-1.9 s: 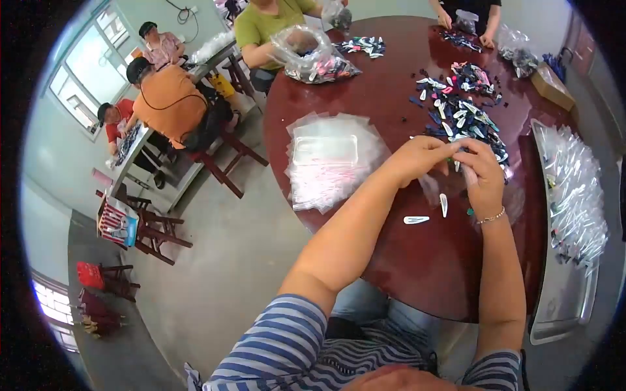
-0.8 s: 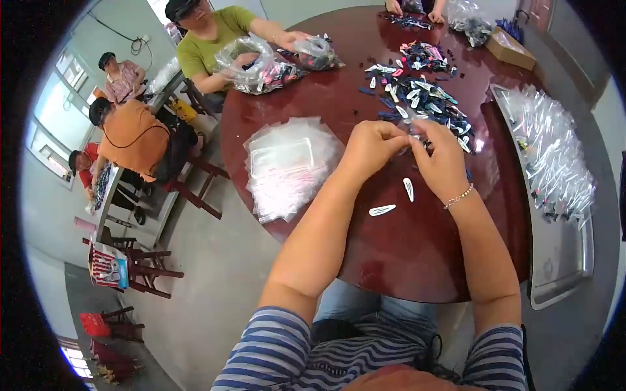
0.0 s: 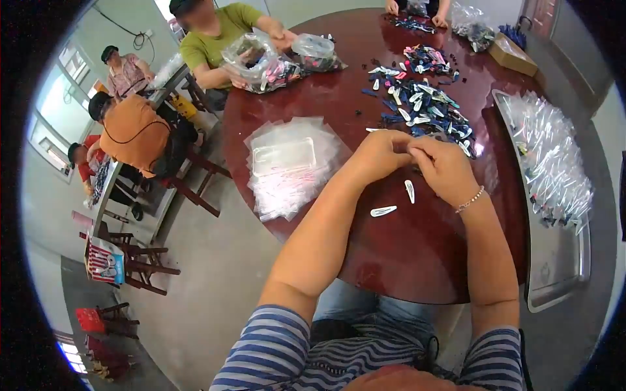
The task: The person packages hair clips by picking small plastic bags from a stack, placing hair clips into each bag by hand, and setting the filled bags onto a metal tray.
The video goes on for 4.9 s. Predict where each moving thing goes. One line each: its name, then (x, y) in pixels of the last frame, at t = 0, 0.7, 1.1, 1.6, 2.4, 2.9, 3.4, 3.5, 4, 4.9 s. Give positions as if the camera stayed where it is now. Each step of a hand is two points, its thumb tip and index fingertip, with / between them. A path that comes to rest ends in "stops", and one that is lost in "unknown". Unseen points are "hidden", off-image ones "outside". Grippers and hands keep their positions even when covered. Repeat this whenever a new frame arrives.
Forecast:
small clear plastic bag: hidden hidden hidden hidden (390, 117) (386, 114) (398, 120) (397, 120) (414, 143) (411, 131)
left hand: (413, 160)/(418, 148) (411, 164)/(418, 151) (416, 174)/(427, 149) (417, 174)/(420, 158) (402, 137)/(396, 129) (399, 132)/(390, 127) (408, 141)/(400, 134) (408, 143)/(401, 135) (417, 162)/(417, 148) (417, 160)/(416, 147)
right hand: (416, 153)/(413, 145) (407, 163)/(405, 158) (408, 167)/(412, 166) (410, 164)/(411, 161) (413, 148)/(428, 120) (422, 139)/(418, 129) (442, 124)/(435, 116) (440, 124)/(434, 116) (425, 132)/(421, 127) (439, 130)/(439, 129)

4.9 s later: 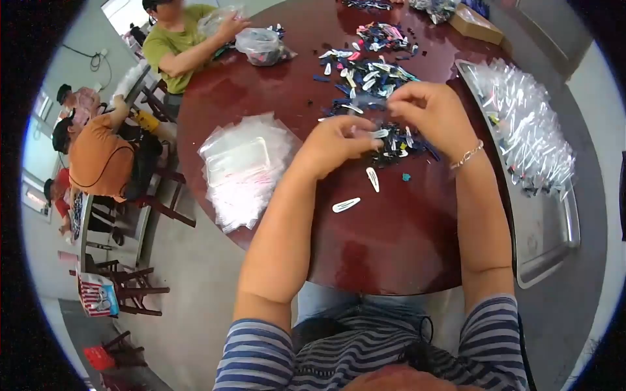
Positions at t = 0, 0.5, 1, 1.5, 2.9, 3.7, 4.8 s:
small clear plastic bag: (364, 115) (349, 106) (355, 107) hidden (360, 114) (349, 117) (424, 96)
left hand: (375, 146)/(373, 131) (366, 128)/(361, 120) (370, 133)/(365, 125) unknown
right hand: (396, 111)/(395, 109) (403, 136)/(396, 127) (395, 135)/(388, 126) (405, 109)/(401, 108) (403, 106)/(399, 97) (417, 86)/(416, 80) (445, 85)/(450, 87)

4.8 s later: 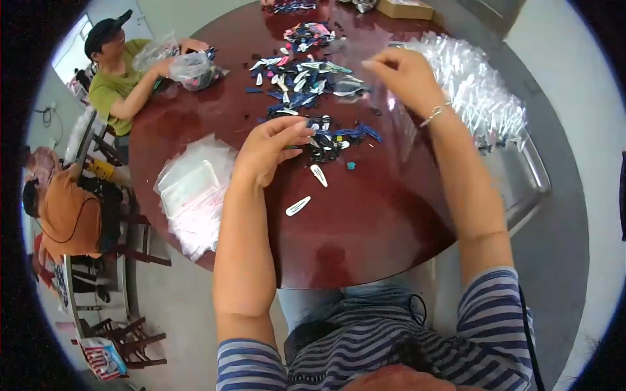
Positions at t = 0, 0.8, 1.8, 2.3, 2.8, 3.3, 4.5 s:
small clear plastic bag: (350, 83) (507, 142) hidden hidden hidden hidden hidden
small clear plastic bag: hidden hidden (231, 175) (231, 175) (241, 160) (252, 144) (296, 138)
left hand: (301, 124)/(305, 122) (316, 133)/(316, 132) (309, 129)/(305, 124) (288, 134)/(273, 130) (304, 135)/(272, 122) (284, 151)/(271, 140) (294, 134)/(298, 136)
right hand: (369, 68)/(375, 68) (515, 133)/(516, 140) (386, 110)/(382, 100) (287, 184)/(279, 160) (313, 155)/(303, 134) (310, 157)/(307, 134) (311, 135)/(309, 118)

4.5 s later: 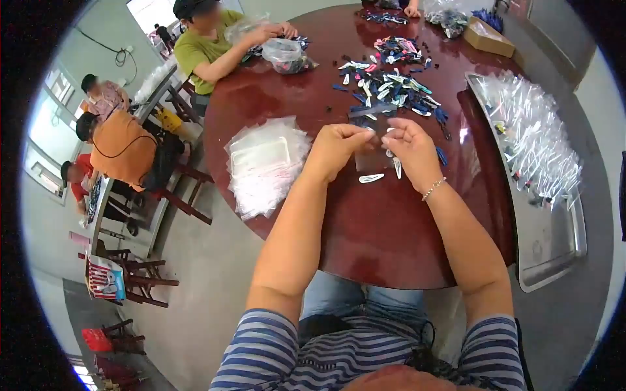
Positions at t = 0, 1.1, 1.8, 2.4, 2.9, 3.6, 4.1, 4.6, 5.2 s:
small clear plastic bag: (372, 139) (384, 144) (396, 139) (389, 144) (385, 154) hidden hidden hidden hidden
left hand: (371, 135)/(374, 137) (378, 151)/(378, 148) (388, 147)/(387, 132) (381, 153)/(377, 145) (384, 159)/(384, 150) (385, 168)/(392, 152) (385, 180)/(398, 147) (388, 184)/(400, 153) (384, 182)/(396, 155)
right hand: (385, 140)/(386, 125) (398, 142)/(397, 135) (404, 132)/(401, 138) (406, 149)/(404, 144) (392, 150)/(394, 150) (382, 165)/(381, 163) (379, 171)/(374, 164) (375, 172)/(374, 164) (371, 174)/(369, 159)

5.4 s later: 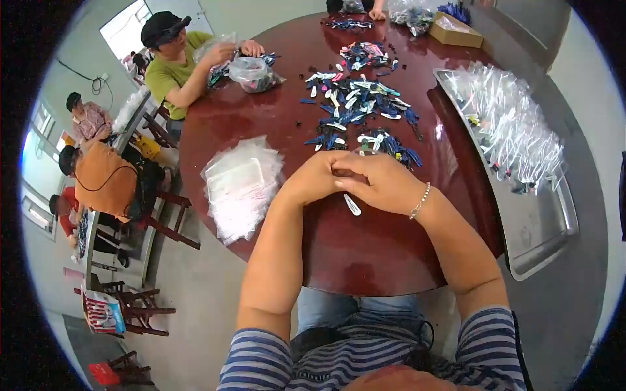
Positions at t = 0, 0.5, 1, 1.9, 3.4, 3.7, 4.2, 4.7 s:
small clear plastic bag: hidden (347, 160) (331, 137) (347, 147) (360, 165) (351, 145) (341, 140) (347, 144)
left hand: (357, 188)/(366, 165) (360, 180)/(363, 169) (345, 153)/(340, 148) (357, 163)/(353, 155) (366, 177)/(367, 164) (360, 165)/(362, 154) (351, 151)/(354, 147) (356, 158)/(358, 153)
right hand: (342, 185)/(338, 170) (355, 163)/(347, 156) (420, 130)/(420, 127) (403, 152)/(407, 148) (370, 148)/(365, 139) (397, 126)/(395, 119) (403, 167)/(398, 160) (399, 148)/(399, 140)

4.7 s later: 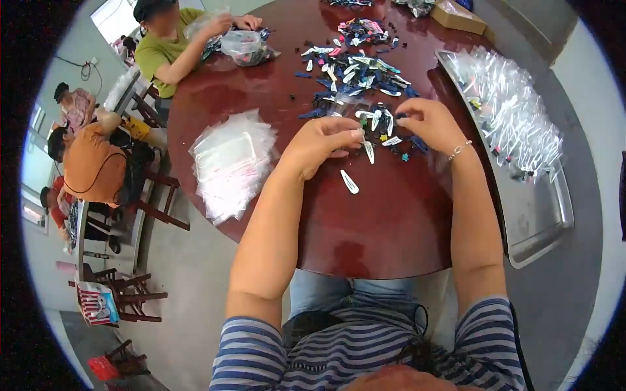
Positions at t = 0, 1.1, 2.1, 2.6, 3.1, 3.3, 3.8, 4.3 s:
small clear plastic bag: (346, 117) (337, 114) (330, 111) (332, 111) (337, 115) (347, 122) (362, 130) (361, 128)
dark blue hair clip: hidden hidden hidden hidden (409, 135) (391, 115) (378, 105) (351, 132)
left hand: (356, 133)/(358, 128) (343, 112)/(357, 118) (319, 97)/(351, 111) (324, 98)/(352, 114) (332, 102)/(355, 117) (347, 113)/(362, 123) (369, 143)/(373, 139) (368, 144)/(375, 138)
right hand: (401, 124)/(400, 117) (389, 151)/(387, 139) (399, 146)/(398, 141) (409, 134)/(412, 130) (409, 141)/(410, 134) (398, 124)/(397, 116) (378, 116)/(374, 101) (384, 100)/(383, 80)

